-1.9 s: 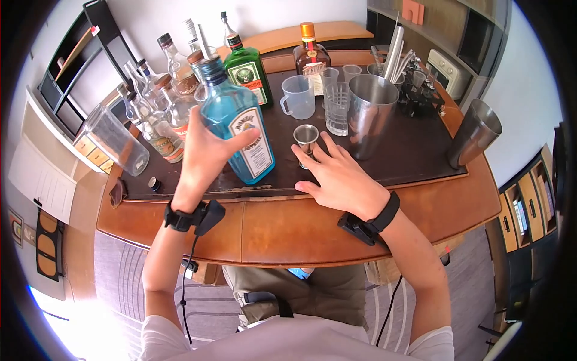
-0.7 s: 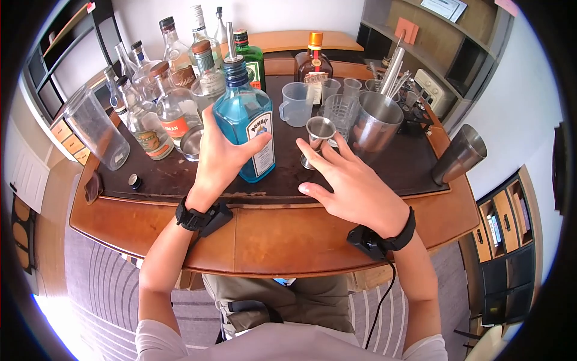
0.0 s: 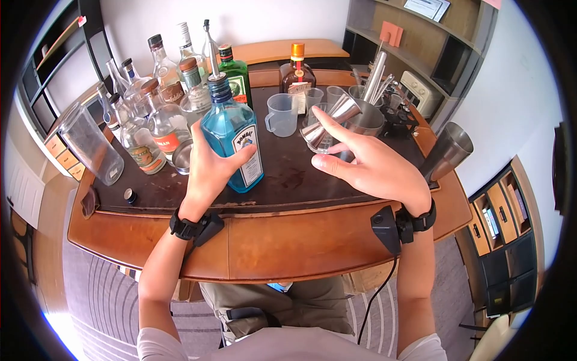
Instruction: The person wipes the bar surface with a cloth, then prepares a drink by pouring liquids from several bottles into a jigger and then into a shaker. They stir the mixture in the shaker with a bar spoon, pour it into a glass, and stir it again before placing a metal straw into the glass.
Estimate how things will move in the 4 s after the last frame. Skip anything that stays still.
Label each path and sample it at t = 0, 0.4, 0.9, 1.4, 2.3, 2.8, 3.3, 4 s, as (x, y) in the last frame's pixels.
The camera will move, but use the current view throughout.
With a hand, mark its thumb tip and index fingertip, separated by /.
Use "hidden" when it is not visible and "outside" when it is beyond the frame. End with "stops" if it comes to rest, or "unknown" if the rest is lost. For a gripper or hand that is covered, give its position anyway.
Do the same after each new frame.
steel jigger: (330, 123) (336, 109) (355, 92) (361, 88) (287, 142) (291, 158) stops
right hand: (316, 163)/(321, 111) (324, 143)/(333, 92) (353, 113)/(345, 89) (363, 111)/(351, 86) (280, 189)/(274, 139) (285, 201)/(282, 163) (216, 84)/(234, 73) (203, 75)/(219, 82)

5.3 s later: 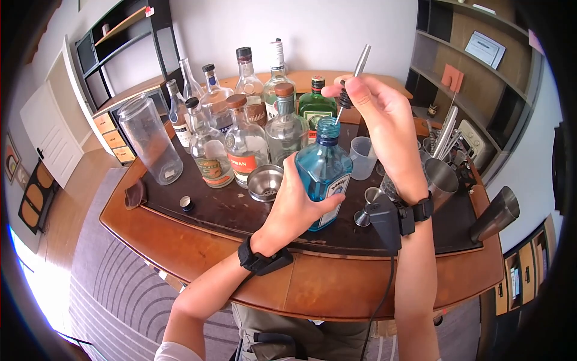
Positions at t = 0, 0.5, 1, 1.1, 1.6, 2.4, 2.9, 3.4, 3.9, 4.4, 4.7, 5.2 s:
metal pour spout: (353, 81) (375, 89) (461, 101) (485, 115) (464, 142) (465, 150) (462, 149) (459, 149) (462, 150) stops
dark blue gin screw cap: (187, 203) (187, 203) (187, 203) (187, 203) (187, 203) (185, 203) (189, 184) (311, 105) (327, 122) (333, 125) (331, 123) (327, 124)
left hand: (340, 197)/(301, 150) (341, 199)/(301, 151) (231, 178)/(209, 148) (191, 184)/(178, 164) (181, 218)/(171, 196) (183, 215)/(173, 189) (204, 184)/(194, 181) (330, 113)/(311, 89) (337, 128)/(330, 106) (335, 128)/(339, 112) (334, 123)/(334, 106) (322, 110)/(337, 101)
right hand: (348, 79)/(331, 89) (366, 89)/(368, 98) (452, 99)/(452, 105) (476, 110)/(473, 113) (460, 144)/(457, 146) (460, 152)/(457, 151) (458, 152)/(456, 151) (454, 151)/(453, 153) (458, 151)/(456, 150) stops

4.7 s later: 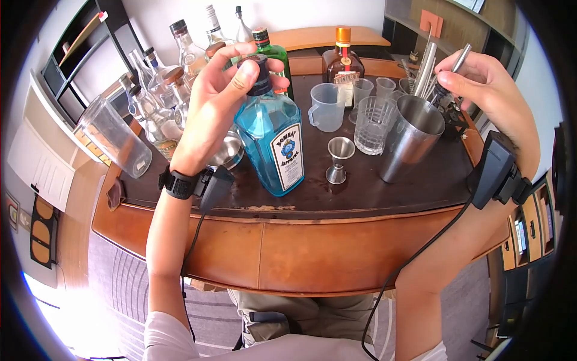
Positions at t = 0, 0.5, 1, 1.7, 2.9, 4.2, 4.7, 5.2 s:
blue Bombay Sapphire gin bottle: (272, 136) (272, 136) (272, 136) (272, 136) (267, 46) (308, 45) (311, 65) (311, 73)
dark blue gin screw cap: (255, 69) (251, 71) (253, 71) (249, 71) hidden (305, 16) stops
left hand: (250, 66)/(258, 50) (227, 55)/(263, 44) (244, 60)/(250, 42) (266, 69)/(247, 52) outside outside (309, 17)/(297, 4) (314, 28)/(297, 11)
right hand: (439, 77)/(439, 78) (435, 78)/(436, 80) (434, 78)/(434, 79) (433, 77)/(434, 79) (447, 78)/(445, 77) (441, 68)/(437, 67) stops

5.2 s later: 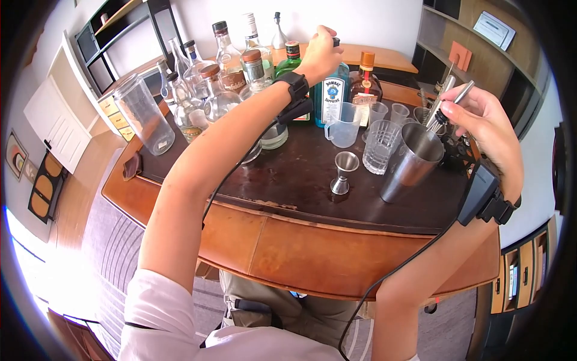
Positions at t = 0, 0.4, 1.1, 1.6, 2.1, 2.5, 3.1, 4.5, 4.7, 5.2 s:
metal pour spout: (450, 106) (458, 109) (469, 116) (467, 107) (473, 101) (459, 93) (415, 60) (270, 42) (271, 45) (277, 51)
clear Martell bottle: (200, 78) (199, 76) (198, 75) (157, 14) (202, 175) (282, 156) (289, 139) stops
dark-topped cork stopper: (189, 43) (189, 43) (189, 43) (189, 43) (189, 43) (189, 43) (284, 52) (241, 29) (223, 27) (180, 103)
left hand: (342, 49)/(329, 31) outside (195, 48)/(183, 52) outside (131, 31)/(163, 30) (273, 43)/(273, 41) (286, 41)/(286, 46) (207, 21)/(235, 28) (192, 19)/(219, 24) (152, 87)/(160, 85)
right hand: (443, 103)/(444, 101) (453, 105)/(452, 104) (459, 113)/(459, 112) (458, 104)/(459, 103) (464, 95)/(463, 91) (448, 89)/(448, 86) (404, 65)/(407, 62) (267, 45)/(283, 53) (270, 48)/(286, 57) (272, 55)/(292, 63)

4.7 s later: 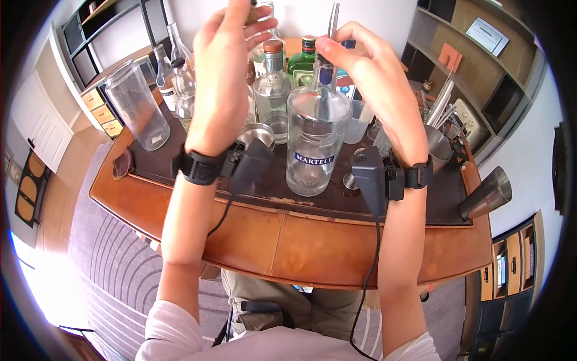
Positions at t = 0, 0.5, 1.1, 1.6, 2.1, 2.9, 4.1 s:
steel jigger: (351, 177) (351, 177) (351, 177) (351, 177) (351, 177) (355, 162) (360, 165)
metal pour spout: (329, 40) (329, 47) (372, 164) stops
clear Martell bottle: (316, 134) (316, 134) (316, 134) (316, 134) (320, 132) (318, 134) (259, 157)
dark-topped cork stopper: (250, 12) (189, 89) (156, 153) (166, 159) (198, 176) (198, 176) hidden
left hand: outside/(260, 6) (167, 70)/(172, 70) (168, 160)/(156, 157) (252, 144)/(233, 108) (355, 156)/(298, 98) (347, 152)/(293, 104) (255, 186)/(283, 124)
right hand: (321, 42)/(329, 53) (323, 50)/(334, 61) (447, 42)/(444, 60) (511, 80)/(492, 70) (457, 100)/(450, 101) (337, 198)/(347, 164) (346, 200)/(356, 168)

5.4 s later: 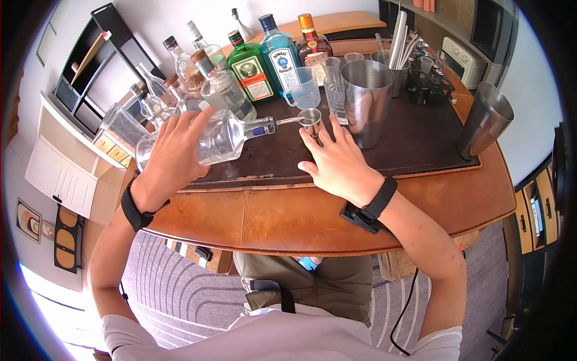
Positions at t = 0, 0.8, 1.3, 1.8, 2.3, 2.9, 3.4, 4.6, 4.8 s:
steel jigger: (311, 125) (311, 125) (310, 125) (312, 125) (313, 125) (309, 125) (305, 104) (332, 70) (328, 64)
clear Martell bottle: (203, 142) (199, 140) (199, 140) (205, 147) (212, 136) (215, 120) (227, 122) stops
left hand: (199, 165)/(212, 110) (198, 167)/(208, 110) (198, 167)/(207, 109) (205, 172)/(211, 114) (226, 161)/(195, 112) (235, 122)/(199, 101) (249, 128)/(211, 103) stops
right hand: (304, 165)/(306, 129) (304, 165)/(306, 130) (305, 165)/(305, 130) (305, 166)/(306, 130) (305, 165)/(307, 129) (301, 164)/(303, 129) (292, 149)/(293, 105) (301, 109)/(329, 57) (296, 109)/(330, 48)

